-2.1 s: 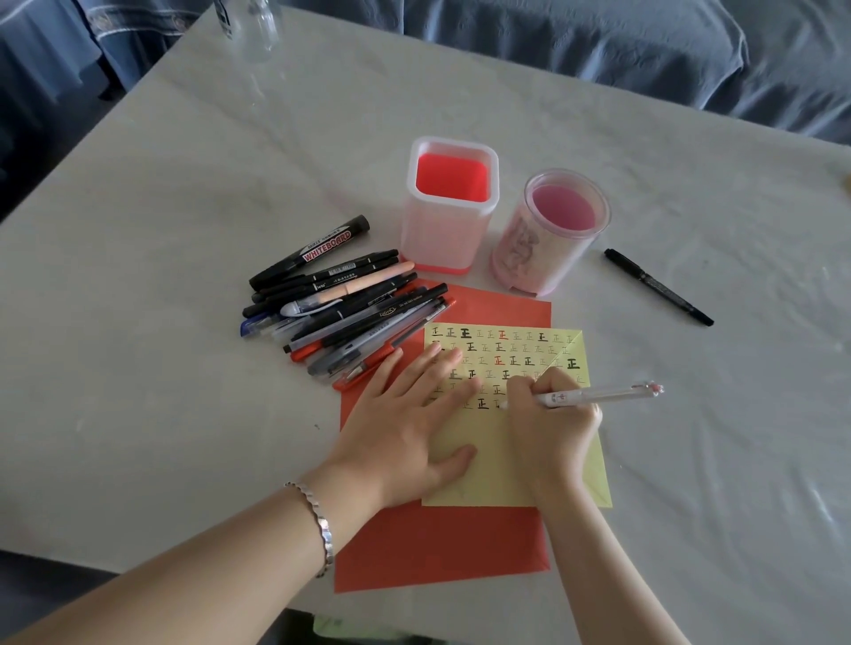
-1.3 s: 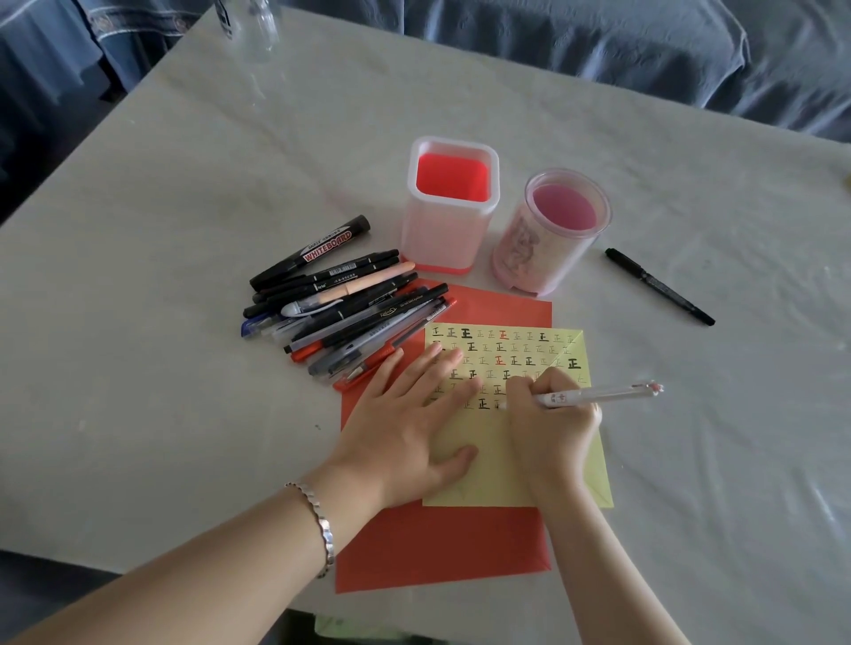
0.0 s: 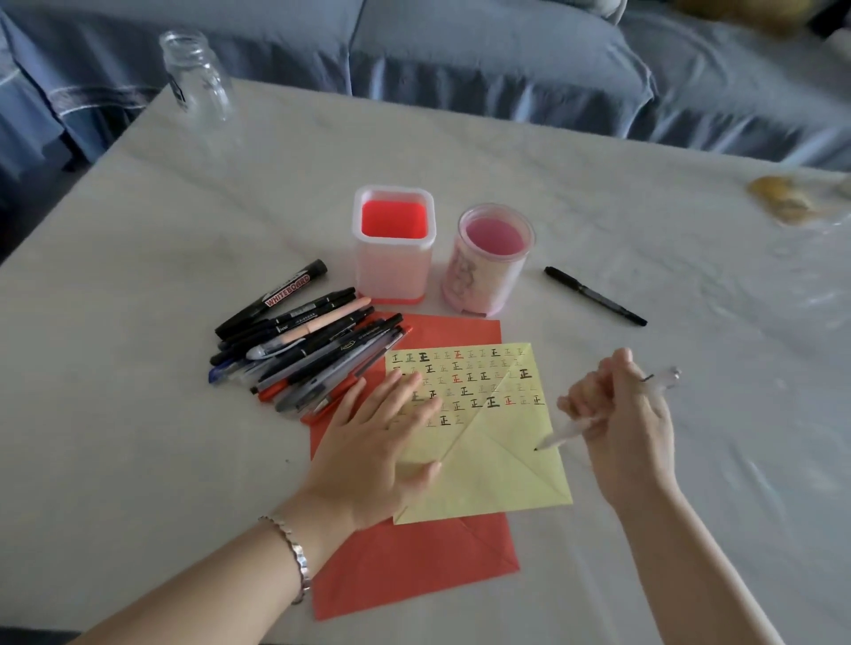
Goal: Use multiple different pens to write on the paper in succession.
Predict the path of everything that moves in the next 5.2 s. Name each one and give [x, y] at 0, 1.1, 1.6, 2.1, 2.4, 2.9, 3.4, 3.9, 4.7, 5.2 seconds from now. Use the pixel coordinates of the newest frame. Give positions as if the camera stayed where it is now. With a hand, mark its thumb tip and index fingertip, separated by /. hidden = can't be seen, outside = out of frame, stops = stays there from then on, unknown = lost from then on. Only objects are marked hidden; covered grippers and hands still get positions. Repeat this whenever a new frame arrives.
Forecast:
white click pen: [606, 411] [479, 346] [361, 323] [338, 333] [324, 338] stops
black twin-tip marker: [596, 295] [596, 295] [590, 311] [466, 385] [482, 398] [527, 415] [578, 437] [582, 409] [540, 416] [543, 417]
black marker cap: [561, 277] [561, 277] [567, 286] [422, 371] hidden hidden hidden [339, 422] stops
left hand: [437, 461]/[437, 398] [462, 370]/[459, 394] [320, 342]/[313, 355] [394, 381]/[388, 322] [442, 401]/[445, 404] [488, 447]/[495, 443] [382, 429]/[389, 410] [471, 461]/[457, 404] stops
right hand: [604, 348]/[601, 388] [588, 284]/[579, 283] [600, 327]/[594, 311] [490, 398]/[458, 395] [472, 408]/[472, 399] [474, 377]/[511, 427] [548, 403]/[516, 403] [516, 363]/[524, 400] [496, 386]/[508, 423] [501, 386]/[511, 424]

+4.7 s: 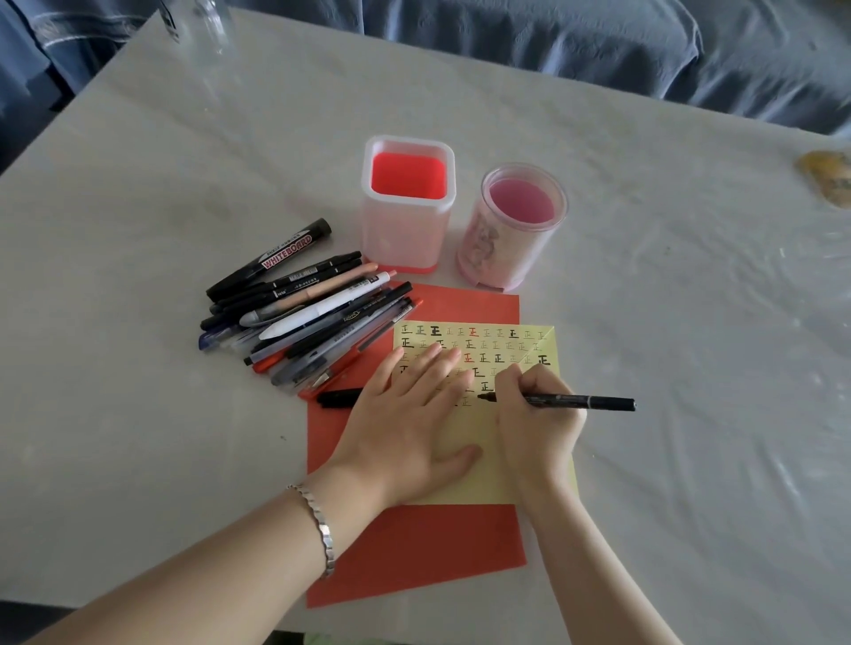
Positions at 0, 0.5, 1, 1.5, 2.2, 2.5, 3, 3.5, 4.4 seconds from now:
black twin-tip marker: [557, 400] [560, 401] [561, 400] [558, 399] [566, 399] [583, 409] [590, 413] [585, 427] [583, 448]
black marker cap: [339, 398] [339, 398] [339, 398] [339, 398] [339, 398] [339, 398] [336, 389] [332, 379] [444, 434]
red gel pen: [360, 348] [360, 348] [360, 348] [360, 348] [360, 348] [360, 348] [360, 348] [386, 345] [374, 350]
left hand: [479, 443]/[465, 379] [481, 441]/[465, 377] [482, 439]/[467, 373] [480, 440]/[465, 376] [480, 440]/[468, 374] [479, 438]/[464, 375] [344, 411]/[338, 392] [358, 373]/[348, 380] [477, 426]/[496, 419]
right hand: [510, 366]/[522, 406] [516, 366]/[525, 408] [513, 375]/[528, 408] [511, 370]/[526, 409] [518, 380]/[540, 412] [532, 366]/[539, 409] [517, 369]/[536, 408] [499, 384]/[523, 418] [546, 376]/[511, 432]

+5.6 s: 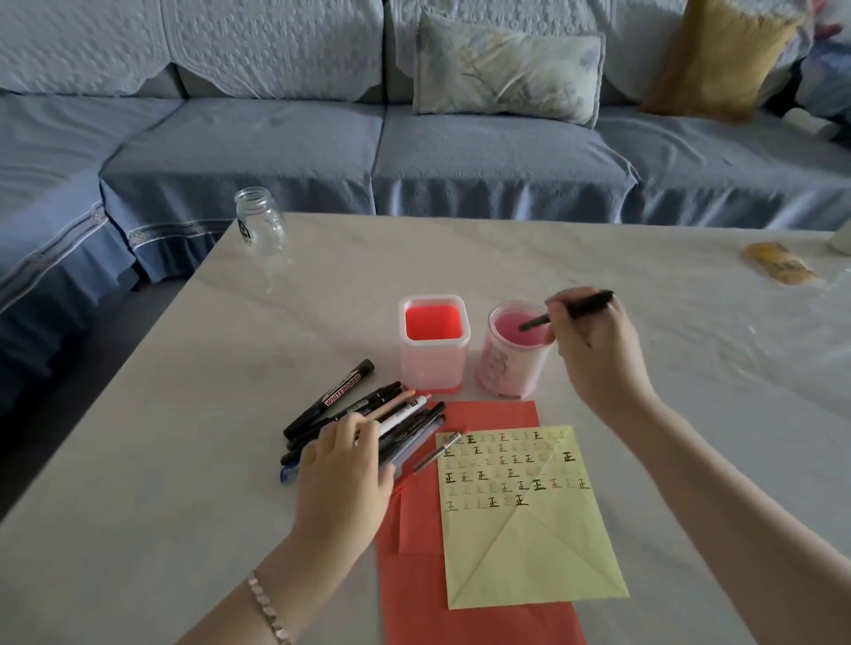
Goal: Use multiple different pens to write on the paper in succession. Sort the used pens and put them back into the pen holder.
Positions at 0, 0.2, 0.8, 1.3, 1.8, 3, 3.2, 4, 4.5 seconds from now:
white click pen: [396, 419] [396, 419] [426, 442] [452, 463] [488, 458] [422, 307] [410, 317] [452, 315] [452, 315]
black twin-tip marker: [568, 310] [533, 327] [532, 336] stops
black marker cap: [594, 301] [538, 321] [534, 334] stops
translucent pen with black end: hidden hidden hidden [453, 449] [547, 359] [502, 336] [479, 306] [411, 285] [440, 307]
slim black pen: hidden hidden [430, 455] [513, 462] [587, 404] [592, 358] [574, 273] [573, 296] [543, 327]
left hand: [386, 499]/[374, 457] [388, 496]/[364, 462] [428, 438]/[423, 417] [456, 440]/[490, 492] [453, 481]/[463, 478] [425, 306]/[417, 298] [414, 322]/[387, 290] [411, 268]/[409, 278] [411, 320]/[411, 297]
right hand: [550, 304]/[543, 316] [533, 340]/[533, 324] [445, 443]/[426, 407] [475, 480]/[465, 479] [546, 391]/[542, 426] [542, 354]/[535, 357] [521, 295]/[521, 298] [562, 299]/[540, 293] [554, 318]/[534, 316]

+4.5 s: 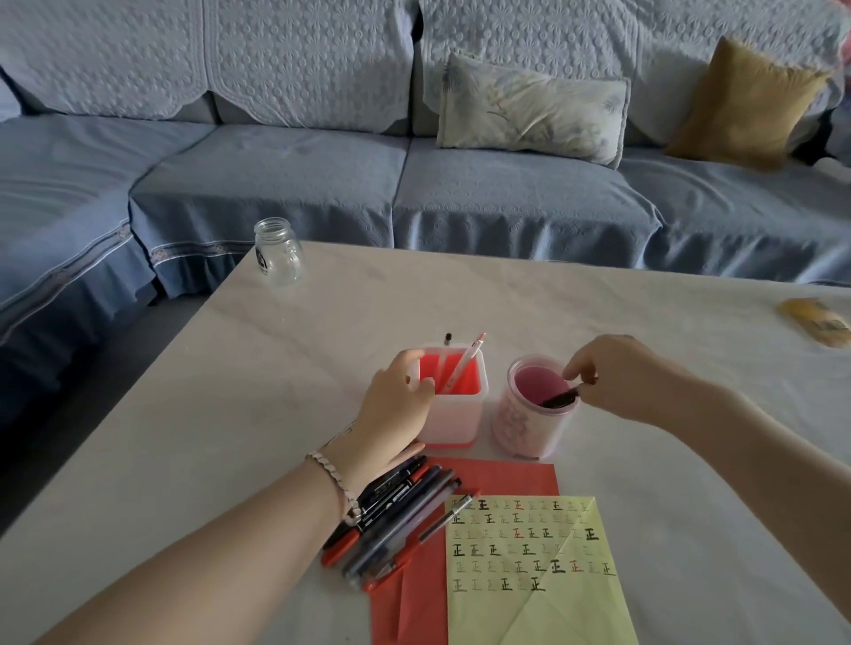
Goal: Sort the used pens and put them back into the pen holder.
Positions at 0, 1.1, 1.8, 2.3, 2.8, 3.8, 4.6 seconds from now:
slim black pen: [569, 394] [546, 372] stops
red gel pen: [423, 539] hidden [507, 543] [549, 477] [470, 383] [493, 385] [493, 385]
clear gel pen with clip: hidden hidden [481, 511] [540, 457] [473, 359] [436, 358] [436, 358]
grey pen: [399, 524] hidden [467, 500] [426, 494] [400, 479] [572, 390] [556, 374]
left hand: [425, 372]/[426, 347] [397, 561]/[374, 523] [468, 485]/[484, 474] [424, 448]/[426, 444] [403, 433]/[410, 426] [391, 570]/[374, 525] [405, 509]/[392, 506]
right hand: [580, 383]/[558, 377] [422, 541]/[404, 502] [454, 541]/[474, 559] [507, 451]/[509, 478] [448, 364]/[456, 368] [560, 385]/[563, 385] [485, 537]/[466, 497]

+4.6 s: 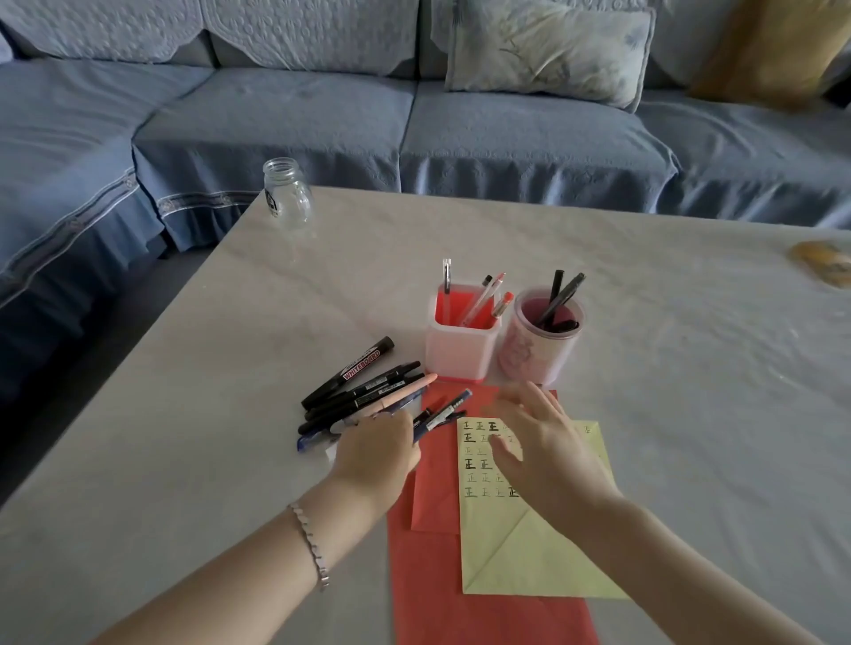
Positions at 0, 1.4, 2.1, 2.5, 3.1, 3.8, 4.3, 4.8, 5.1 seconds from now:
black pen with frosted cap: [439, 416] [538, 287] [486, 297] stops
marker with red cap: hidden [393, 360] [468, 328] [583, 276] [568, 307] [569, 315] stops
black twin-tip marker: hidden [392, 430] [484, 396] [615, 280] [531, 308] stops
peach pen with clear cap: [386, 402] hidden hidden hidden [392, 406] [457, 418] [528, 430] [519, 423] [540, 382]
bunch of clear-capped black pens: hidden hidden hidden hidden hidden hidden [502, 416] [502, 425] [523, 369]
blue-capped pen: [315, 439] [315, 439] [315, 439] [315, 439] hidden hidden [450, 353] [446, 369] [407, 370]
black twin-tip marker: hidden hidden hidden hidden hidden hidden [467, 357] [472, 393] [439, 386]
left hand: [417, 424]/[405, 422] [406, 323]/[414, 326] [468, 287]/[475, 299] [452, 342]/[456, 331] [371, 465]/[359, 428] [452, 409]/[441, 380] [477, 368]/[489, 358] [474, 354]/[477, 356] [425, 336]/[430, 334]
right hand: [491, 443]/[474, 408] [497, 292]/[500, 320] [468, 371]/[463, 317] [574, 269]/[581, 294] [531, 303]/[553, 288] [446, 434]/[428, 375] [474, 397]/[478, 428] [475, 392]/[461, 407] [507, 354]/[482, 358]

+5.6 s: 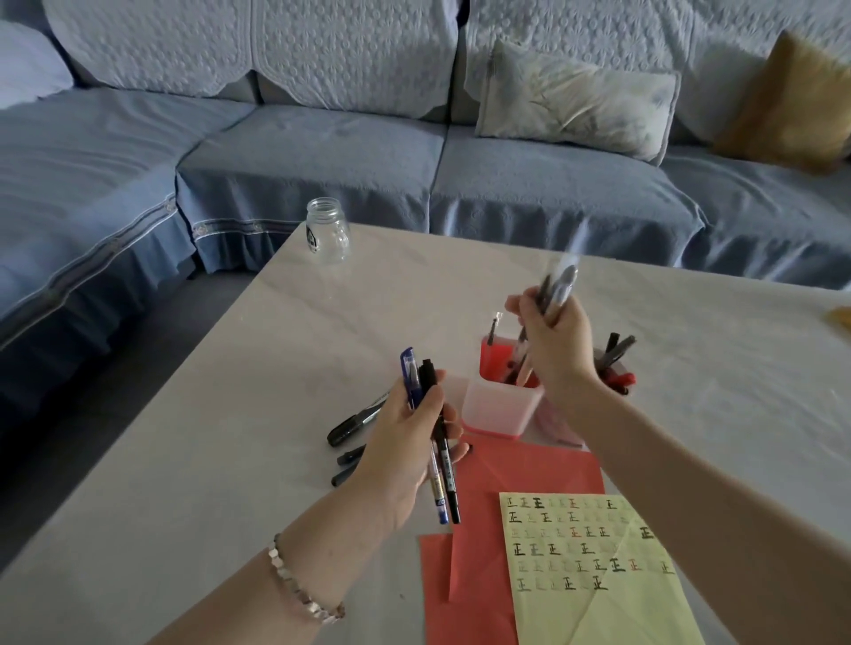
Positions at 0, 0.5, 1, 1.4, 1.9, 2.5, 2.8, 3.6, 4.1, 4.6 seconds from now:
peach pen with clear cap: [547, 323] [541, 337] [536, 351] [531, 361] [531, 361] [531, 361] [531, 361] [531, 361] hidden hidden
bunch of clear-capped black pens: [543, 317] [536, 334] [529, 351] [529, 351] [529, 351] [529, 351] [529, 351] [529, 351] hidden hidden
blue-capped pen: [423, 426] [439, 417] [518, 383] [492, 319] [493, 361] [493, 361] [493, 361] [493, 361] [493, 361] hidden
black twin-tip marker: [443, 442] [500, 423] [565, 401] [632, 354] hidden hidden hidden hidden hidden hidden
black twin-tip marker: [450, 467] [450, 467] [450, 467] [450, 467] [450, 467] [419, 492] [475, 458] [671, 311] [625, 366] hidden
thick black whiteboard marker: [363, 418] [363, 418] [363, 418] [363, 418] [363, 418] [391, 418] [395, 428] [486, 371] [546, 383] [583, 375]
pair of black markers: [352, 463] [352, 463] [352, 463] [368, 456] [385, 449] [403, 441] [397, 454] [517, 384] [581, 402] [630, 387]
left hand: [444, 385]/[453, 371] [452, 392]/[463, 384] [545, 368]/[560, 375] [500, 317]/[514, 316] [458, 383]/[462, 331] [398, 433]/[376, 412] [386, 442]/[373, 443] [473, 397]/[478, 420] [524, 410]/[540, 412] [549, 383]/[562, 378]
right hand: [527, 289]/[523, 288] [502, 330]/[507, 309] [580, 374]/[574, 372] [643, 337]/[636, 325] [583, 396]/[573, 378] [440, 482]/[422, 472] [488, 471]/[477, 462] [698, 286]/[698, 262] [607, 354]/[595, 319] [601, 389]/[575, 355]

